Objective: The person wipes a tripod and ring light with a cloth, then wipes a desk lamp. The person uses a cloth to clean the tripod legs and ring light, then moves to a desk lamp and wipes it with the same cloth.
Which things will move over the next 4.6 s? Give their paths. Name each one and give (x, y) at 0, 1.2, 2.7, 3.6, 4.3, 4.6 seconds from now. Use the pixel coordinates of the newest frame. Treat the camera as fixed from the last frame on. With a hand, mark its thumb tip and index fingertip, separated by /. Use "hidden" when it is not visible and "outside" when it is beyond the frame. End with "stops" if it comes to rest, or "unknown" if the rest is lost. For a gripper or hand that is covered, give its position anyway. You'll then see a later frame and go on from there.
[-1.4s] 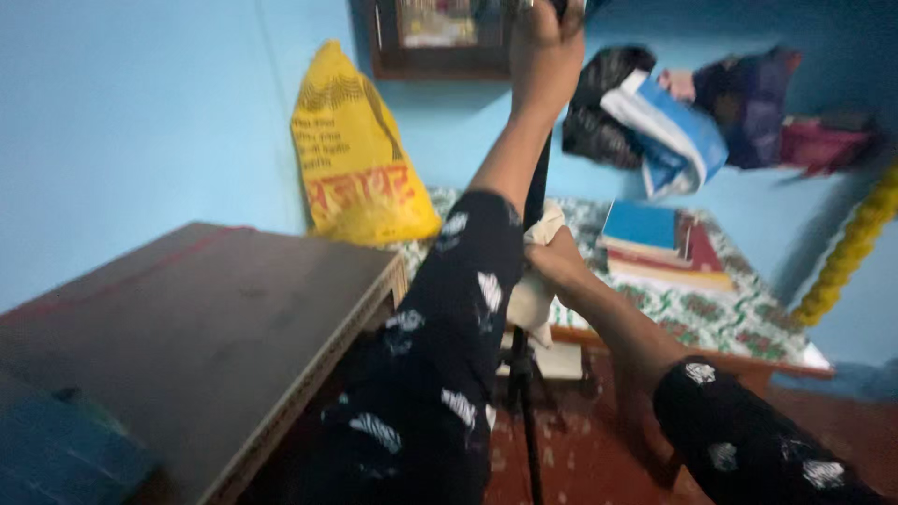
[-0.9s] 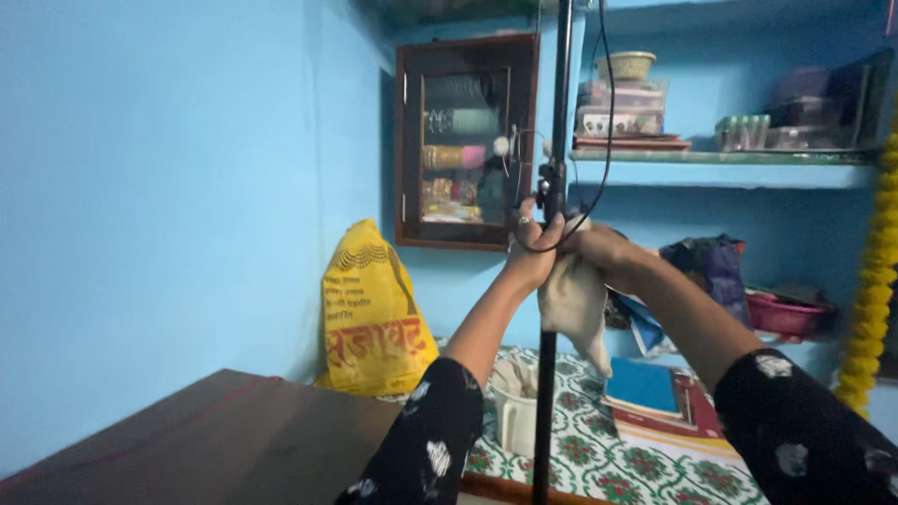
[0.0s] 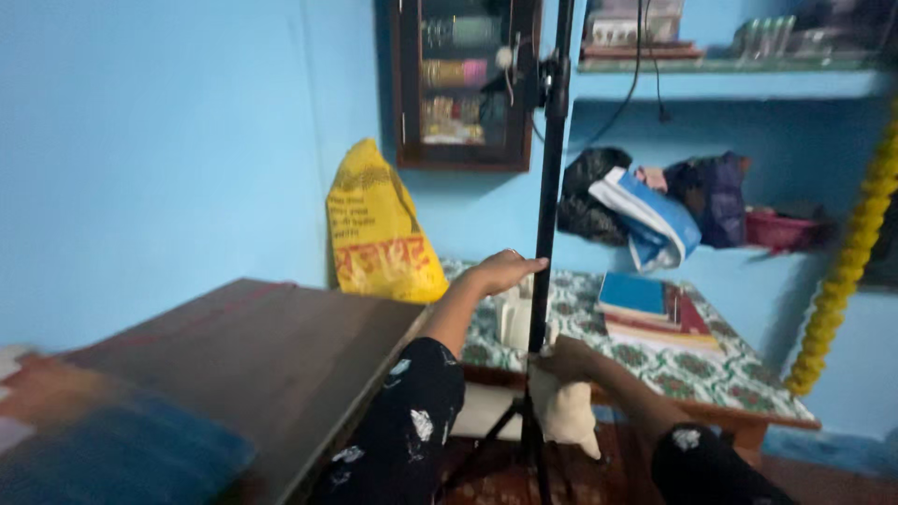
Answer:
black tripod light stand: (546, 231) (545, 362) (572, 431) (549, 374) (550, 343) (542, 364)
large cream cloth: (564, 407) (546, 469) outside outside outside (605, 453)
left hand: (546, 264)/(521, 283) (556, 351)/(536, 331) (579, 413)/(550, 400) (571, 442)/(541, 414) (579, 429)/(544, 398) (585, 460)/(573, 442)
right hand: (533, 363)/(561, 363) (524, 496)/(559, 432) outside outside outside (560, 411)/(569, 408)

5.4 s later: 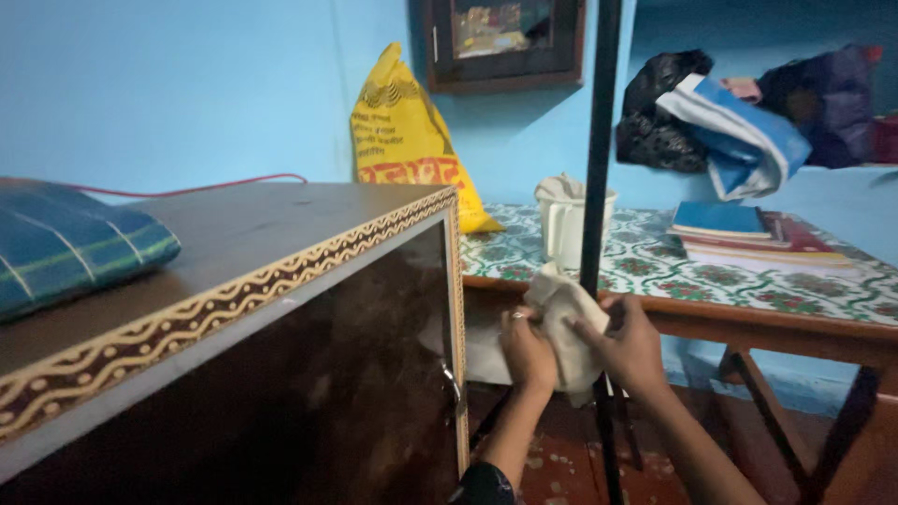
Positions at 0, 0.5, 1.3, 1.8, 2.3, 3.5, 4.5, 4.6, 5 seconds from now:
black tripod light stand: (592, 252) (607, 303) (598, 298) (597, 279) (598, 267) (607, 293) stops
large cream cloth: (567, 330) (572, 377) (514, 425) (519, 411) (722, 391) (646, 409) (648, 427) (646, 446) (643, 450)
left hand: (535, 328)/(530, 314) (572, 366)/(543, 353) (519, 399)/(508, 376) (509, 368)/(508, 358) (614, 299)/(569, 286) (620, 347)/(587, 310) (646, 356)/(628, 353) (650, 359)/(631, 352) (630, 367)/(614, 352)
right hand: (576, 324)/(605, 309) (627, 331)/(629, 325) (595, 338)/(616, 318) (580, 352)/(614, 314) (747, 366)/(746, 364) (669, 361)/(648, 360) (656, 430)/(655, 395) (654, 441)/(656, 410) (655, 432)/(650, 419)

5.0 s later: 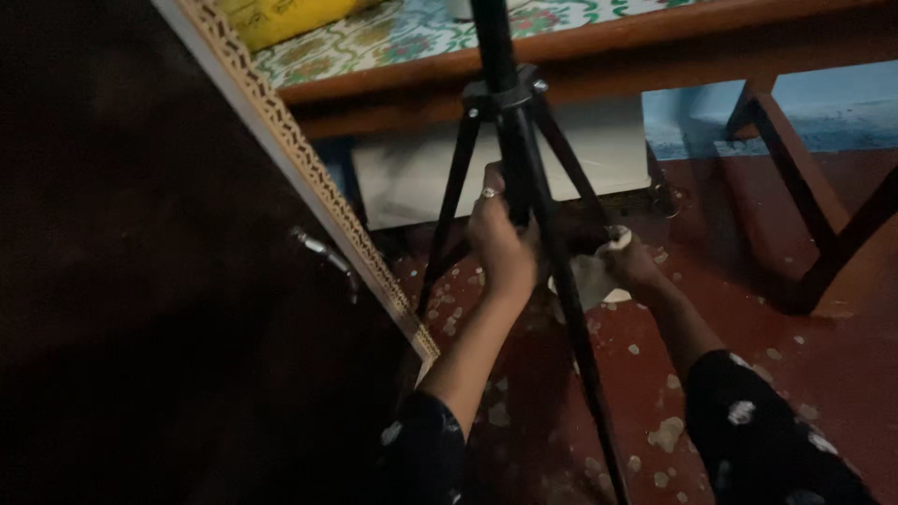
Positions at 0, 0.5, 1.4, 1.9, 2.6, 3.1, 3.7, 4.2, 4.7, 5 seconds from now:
black tripod light stand: (507, 98) (530, 120) (477, 143) (397, 133) hidden hidden hidden hidden hidden hidden
large cream cloth: (593, 274) (603, 259) (537, 275) (558, 117) outside hidden hidden outside hidden hidden
white plastic mug: (470, 8) (470, 8) (470, 8) (470, 8) (470, 8) (470, 8) (470, 8) (470, 8) (445, 39) outside
left hand: (538, 203)/(517, 188) (557, 203)/(529, 204) (487, 233)/(500, 233) (432, 254)/(423, 227) outside unknown
right hand: (605, 253)/(602, 238) (588, 201)/(587, 177) (539, 219)/(537, 196) (600, 139)/(559, 68) unknown

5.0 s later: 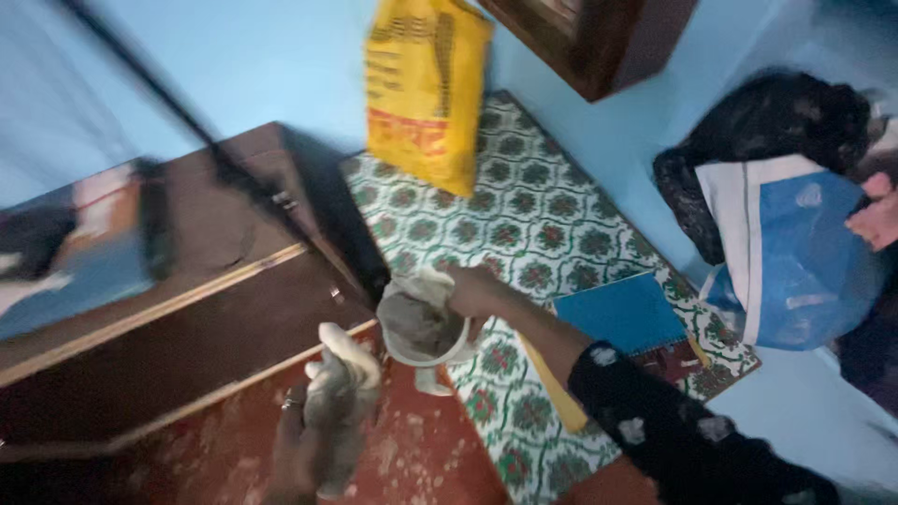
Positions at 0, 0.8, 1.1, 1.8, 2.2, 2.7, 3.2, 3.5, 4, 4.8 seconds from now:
large cream cloth: (341, 400) hidden hidden hidden outside outside outside hidden hidden hidden
small damp beige rag: (421, 309) outside outside outside outside outside outside outside outside outside
white plastic mug: (424, 334) outside outside outside outside outside outside outside outside outside
left hand: (328, 398)/(322, 377) outside outside outside outside outside outside outside outside outside
right hand: (458, 305)/(443, 270) outside outside outside outside outside outside outside outside outside

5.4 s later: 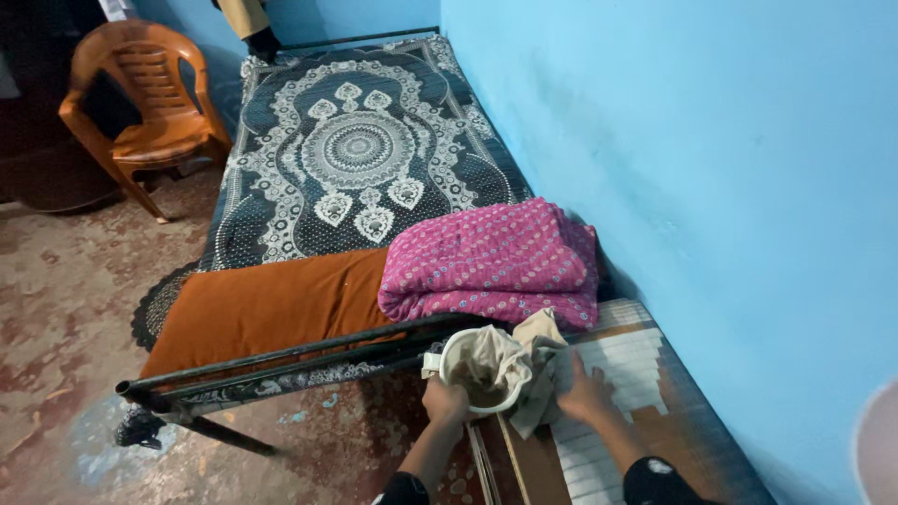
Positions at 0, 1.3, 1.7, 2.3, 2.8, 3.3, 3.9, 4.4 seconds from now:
large cream cloth: (542, 358) (542, 358) (542, 358) (545, 333) (668, 327) (654, 368) (675, 388) (675, 388)
small damp beige rag: (494, 362) (497, 354) (495, 333) (501, 314) (564, 314) (582, 310) (593, 303) (566, 336)
white plastic mug: (478, 376) (481, 363) (478, 344) (486, 325) (548, 323) (568, 319) (565, 317) (571, 325)
blue, white and brown striped mat: (652, 428) (651, 481) (644, 482) (622, 401) stops
black desk lamp: (878, 452) outside outside hidden hidden hidden hidden hidden
left hand: (457, 389)/(452, 374) (460, 368)/(452, 363) (453, 348)/(447, 341) (460, 329)/(457, 315) (525, 324)/(523, 315) (547, 302)/(520, 284) (580, 305)/(578, 300) (544, 327)/(544, 313)
right hand: (553, 395)/(576, 348) (573, 494)/(576, 417) (591, 475)/(576, 432) (524, 401)/(521, 365) (705, 360)/(708, 372) (657, 387)/(676, 390) (599, 326)/(606, 300) (565, 349)/(565, 337)

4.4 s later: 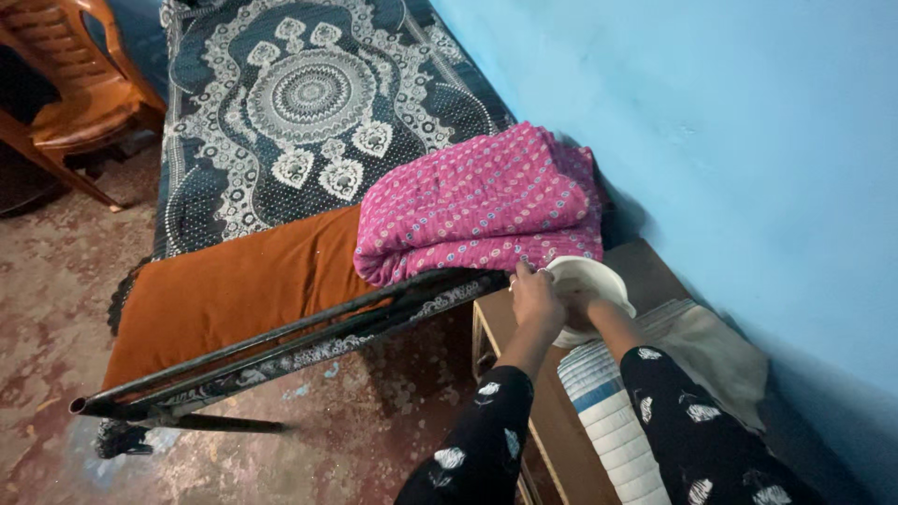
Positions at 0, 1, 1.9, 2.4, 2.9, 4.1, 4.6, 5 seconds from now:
small damp beige rag: (578, 302) (583, 267) (581, 281) (596, 306) (634, 287) (602, 315) (652, 241) outside
white plastic mug: (585, 297) (597, 332) stops
left hand: (552, 301)/(552, 284) (565, 267)/(554, 258) (580, 284)/(580, 281) (589, 296)/(590, 308) (626, 264)/(616, 254) (618, 281)/(562, 253) (638, 221)/(653, 221) (869, 145)/(870, 167)
right hand: (578, 317)/(576, 302) (595, 271)/(589, 268) (581, 265)/(573, 270) (600, 259)/(591, 277) (640, 268)/(616, 261) (609, 278)/(584, 272) (680, 201)/(657, 187) unknown

